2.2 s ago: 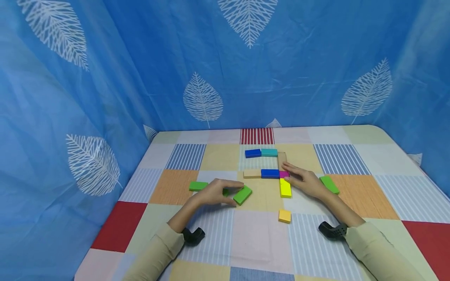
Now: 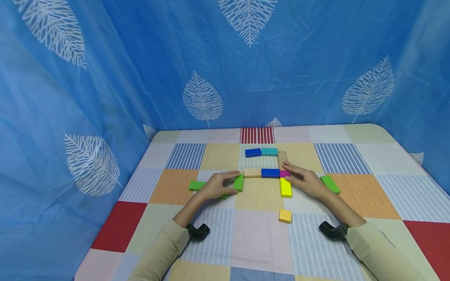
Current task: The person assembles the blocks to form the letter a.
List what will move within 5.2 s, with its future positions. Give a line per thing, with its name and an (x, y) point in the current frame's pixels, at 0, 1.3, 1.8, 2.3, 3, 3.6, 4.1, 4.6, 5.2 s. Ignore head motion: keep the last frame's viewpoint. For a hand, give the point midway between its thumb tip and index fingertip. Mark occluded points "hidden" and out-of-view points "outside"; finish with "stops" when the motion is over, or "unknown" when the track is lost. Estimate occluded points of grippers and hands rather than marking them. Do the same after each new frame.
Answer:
green rectangular block: (224, 196) (224, 196) (219, 193) (253, 201) (268, 207) stops
green rectangular block: (198, 186) (198, 186) (198, 186) (198, 186) (198, 186) (198, 186) (198, 186) (201, 188) (241, 203)
left hand: (241, 183) (234, 180) (225, 194) (259, 203) (275, 209) (219, 176) (203, 184) (207, 189) (247, 205)

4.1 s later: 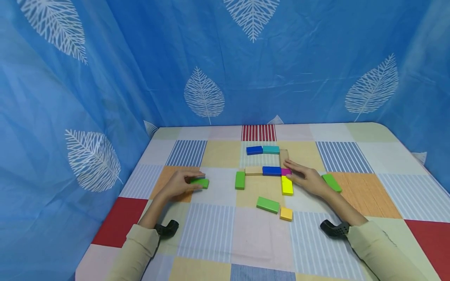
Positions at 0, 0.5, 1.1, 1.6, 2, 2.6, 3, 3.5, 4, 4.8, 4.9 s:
green rectangular block: (268, 205) (268, 205) (268, 205) (272, 205) (280, 207) (279, 207) (279, 207) (279, 207) (279, 207) hidden hidden
green rectangular block: (200, 183) (203, 185) (243, 201) (250, 203) (259, 206) (258, 205) (258, 205) (258, 205) (258, 205) (252, 196) (252, 197)
small orange-yellow square block: (286, 214) (286, 214) (286, 214) (286, 214) (297, 215) (298, 217) (298, 217) (298, 217) hidden hidden hidden
left hand: (204, 182) (208, 186) (248, 203) (257, 205) (265, 207) (240, 174) stops

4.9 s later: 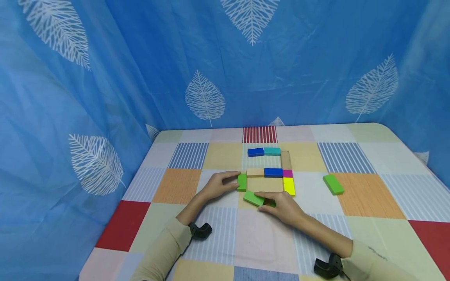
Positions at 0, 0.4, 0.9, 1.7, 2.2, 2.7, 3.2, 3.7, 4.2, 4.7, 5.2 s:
green rectangular block: hidden hidden hidden hidden (281, 207) (281, 206) (275, 204) (274, 204) stops
right hand: (258, 202) (255, 204) (254, 204) (256, 203) (273, 207) (277, 206) (271, 205) (271, 205) (270, 206) (270, 206) (274, 203)

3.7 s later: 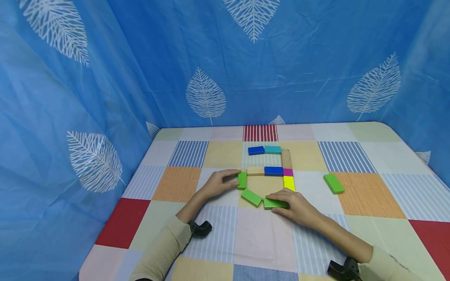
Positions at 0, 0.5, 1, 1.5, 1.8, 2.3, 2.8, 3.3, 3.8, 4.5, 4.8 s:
small orange-yellow square block: hidden hidden hidden hidden (300, 217) (300, 217) (296, 204) stops
right hand: (271, 204) (270, 205) (270, 205) (274, 202) (285, 202) (299, 215) (299, 207) (295, 203) (264, 200) (256, 202) (255, 202)

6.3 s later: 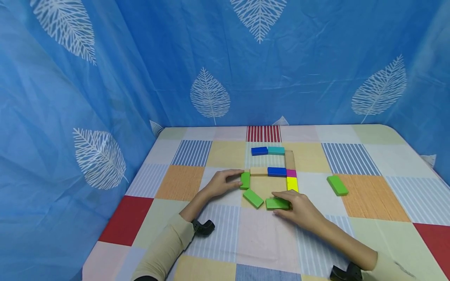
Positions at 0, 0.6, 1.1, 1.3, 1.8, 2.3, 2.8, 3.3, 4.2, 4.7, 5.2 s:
right hand: (275, 203) (276, 208) (276, 208) (276, 208) (275, 208) (285, 201) (303, 205) (299, 206) (298, 204) (298, 204) (306, 198)

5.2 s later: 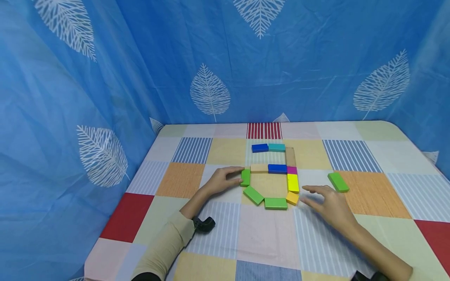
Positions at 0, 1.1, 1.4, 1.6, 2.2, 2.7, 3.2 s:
green rectangular block: (338, 182) (338, 181) (332, 184) (323, 191) (313, 200) (312, 199) hidden
right hand: (306, 194) (340, 181) (334, 185) (325, 192) (314, 200) (312, 199) unknown

